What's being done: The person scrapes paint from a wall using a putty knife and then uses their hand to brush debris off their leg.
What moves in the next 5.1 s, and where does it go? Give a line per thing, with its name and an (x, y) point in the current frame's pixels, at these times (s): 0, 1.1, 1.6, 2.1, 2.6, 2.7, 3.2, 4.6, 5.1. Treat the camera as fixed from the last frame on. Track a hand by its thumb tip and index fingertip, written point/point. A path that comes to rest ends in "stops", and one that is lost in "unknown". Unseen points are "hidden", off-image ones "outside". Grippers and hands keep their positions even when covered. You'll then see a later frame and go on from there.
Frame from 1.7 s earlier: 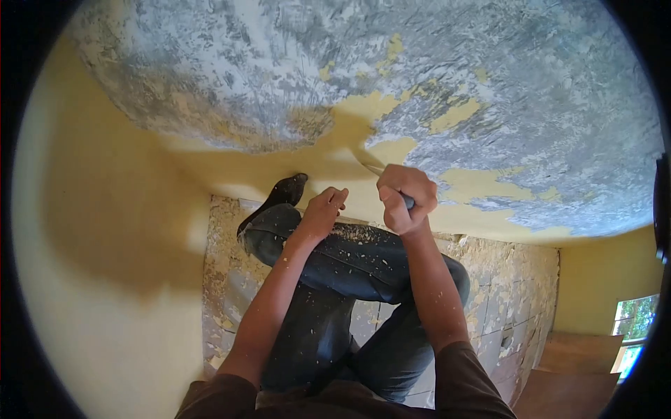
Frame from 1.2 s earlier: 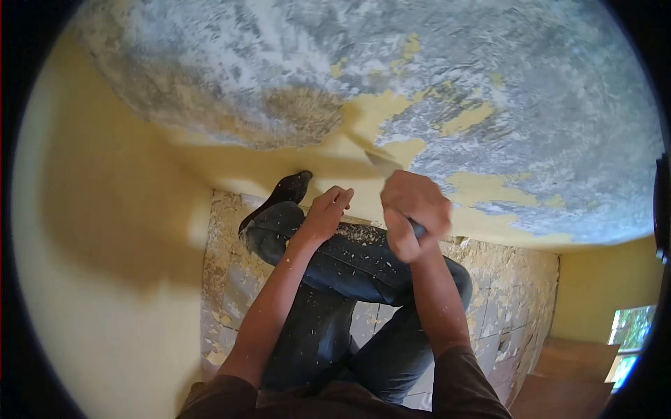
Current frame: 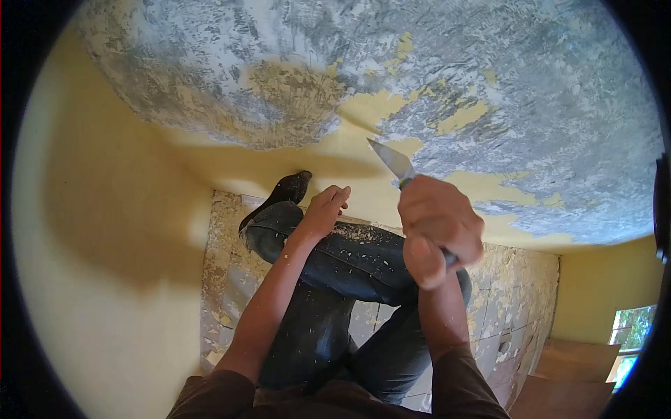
putty knife with dark handle: (404, 173) (402, 159) (407, 168) (398, 163) (387, 160) (415, 166) (406, 161) (390, 167) (404, 175)
right hand: (408, 227)/(410, 223) (426, 214)/(426, 210) (408, 236)/(410, 224) (407, 211)/(411, 206) (395, 203)/(399, 205) (412, 223)/(416, 223) (404, 196)/(410, 194) (390, 199)/(394, 199) (392, 226)/(397, 226)

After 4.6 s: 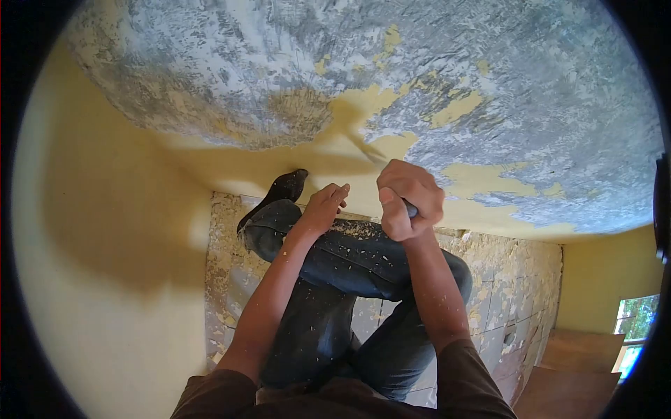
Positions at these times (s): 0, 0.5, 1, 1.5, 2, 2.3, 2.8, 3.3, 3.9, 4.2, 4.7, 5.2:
putty knife with dark handle: (382, 163) (396, 171) (394, 164) (403, 167) (378, 163) (397, 168) (381, 160) (385, 160) (415, 171) (367, 159) (394, 171) (385, 157)
right hand: (384, 196)/(388, 195) (384, 223)/(390, 224) (380, 218)/(383, 218) (399, 214)/(402, 214) (376, 190)/(380, 189) (388, 218)/(388, 217) (386, 202)/(383, 203) (392, 210)/(394, 205) (425, 242)/(430, 237) (369, 198)/(370, 198) (394, 237)/(399, 226) (373, 222)/(383, 223)

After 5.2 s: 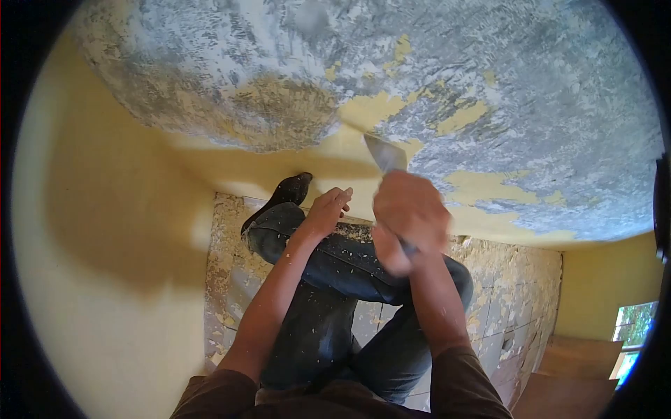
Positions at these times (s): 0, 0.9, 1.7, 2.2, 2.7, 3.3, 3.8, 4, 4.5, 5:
putty knife with dark handle: (393, 164) (389, 163) (377, 161) (356, 167) (377, 162) (378, 166) (363, 160) (356, 165) (380, 169) (466, 255)
left hand: (351, 192)/(348, 205) (349, 190)/(348, 202) (349, 191)/(346, 206) (348, 191)/(347, 204) (349, 191)/(345, 207) (348, 190)/(345, 206) (352, 193)/(346, 205) (347, 190)/(345, 206) (347, 190)/(347, 203) (345, 277)/(352, 253)
right hand: (380, 227)/(390, 228) (393, 214)/(396, 212) (377, 210)/(382, 207) (359, 194)/(362, 193) (381, 217)/(387, 211) (381, 221)/(384, 218) (362, 199)/(365, 199) (358, 203)/(361, 201) (380, 199)/(386, 203) (450, 243)/(453, 250)

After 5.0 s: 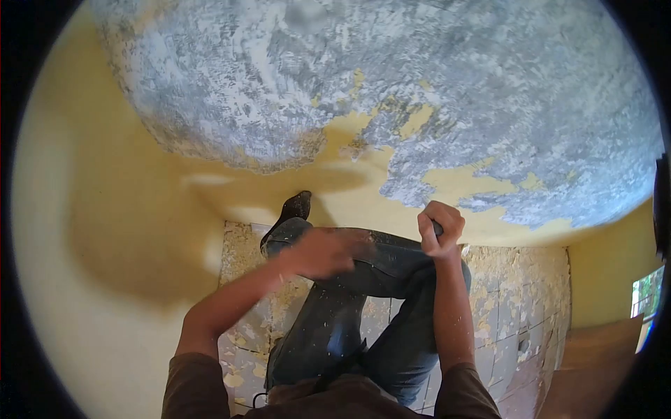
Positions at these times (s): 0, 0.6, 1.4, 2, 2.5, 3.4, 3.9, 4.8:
putty knife with dark handle: (436, 225) (443, 227) (444, 233) (434, 230) (441, 230) (455, 231) (451, 233) (449, 233)
left hand: (342, 267)/(347, 247) (282, 196)/(277, 177) (282, 219)/(272, 204) (355, 358)/(373, 319) (357, 310)/(369, 292) (284, 221)/(284, 217) (275, 234)/(281, 213) (242, 215)/(242, 217)
right hand: (420, 217)/(425, 223) (428, 212)/(431, 221) (430, 219)/(434, 229) (421, 219)/(426, 227) (428, 220)/(432, 228) (442, 219)/(444, 228) (439, 221)/(442, 229) (436, 222)/(439, 230)

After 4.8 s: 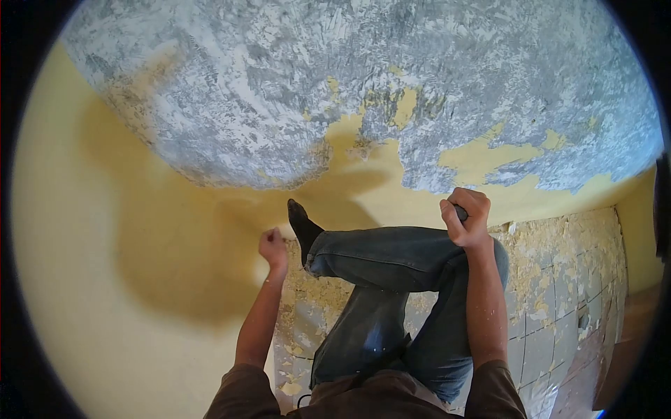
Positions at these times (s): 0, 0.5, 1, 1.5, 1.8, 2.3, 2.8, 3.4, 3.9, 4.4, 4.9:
putty knife with dark handle: (460, 212) (424, 226) (339, 267) (312, 305) (321, 291) (336, 269) (413, 215) (382, 133) (395, 132) stops
left hand: (277, 230)/(278, 232) (319, 227)/(317, 215) (347, 191)/(342, 190) (354, 200)/(345, 200) (358, 208)/(353, 212) (367, 218)/(362, 217) (375, 237)/(369, 236) (358, 233)/(354, 232) (345, 230)/(343, 230) stops
right hand: (443, 202)/(450, 211) (405, 232)/(411, 238) (330, 269)/(325, 245) (313, 294)/(293, 262) (313, 293)/(303, 254) (325, 278)/(330, 219) (418, 173)/(405, 209) (410, 142)/(409, 157) (425, 164)/(422, 171) (419, 160)/(427, 170) (421, 167)/(417, 170)

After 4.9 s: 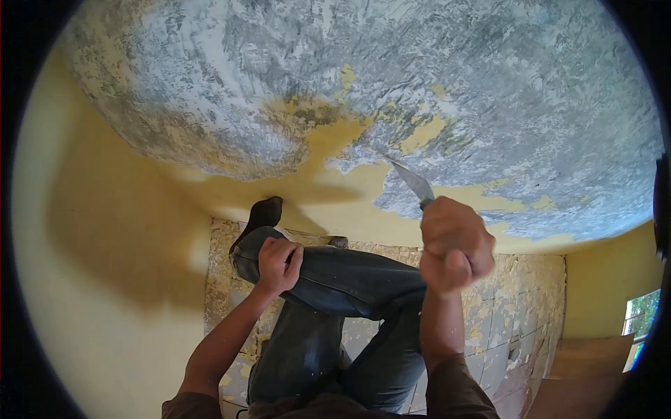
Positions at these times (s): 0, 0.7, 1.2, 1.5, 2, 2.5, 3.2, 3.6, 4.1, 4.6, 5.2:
putty knife with dark handle: (425, 195) (425, 200) (407, 193) (419, 199) (403, 194) (424, 198) (414, 191) (409, 190) (387, 195) (406, 205) (402, 193)
right hand: (451, 258)/(435, 246) (449, 254)/(434, 249) (421, 232)/(420, 235) (437, 259)/(422, 253) (410, 227)/(413, 232) (432, 244)/(428, 244) (425, 247)/(416, 244) (419, 251)/(415, 250) (407, 211)/(402, 219) (424, 252)/(412, 246) (421, 240)/(416, 238)

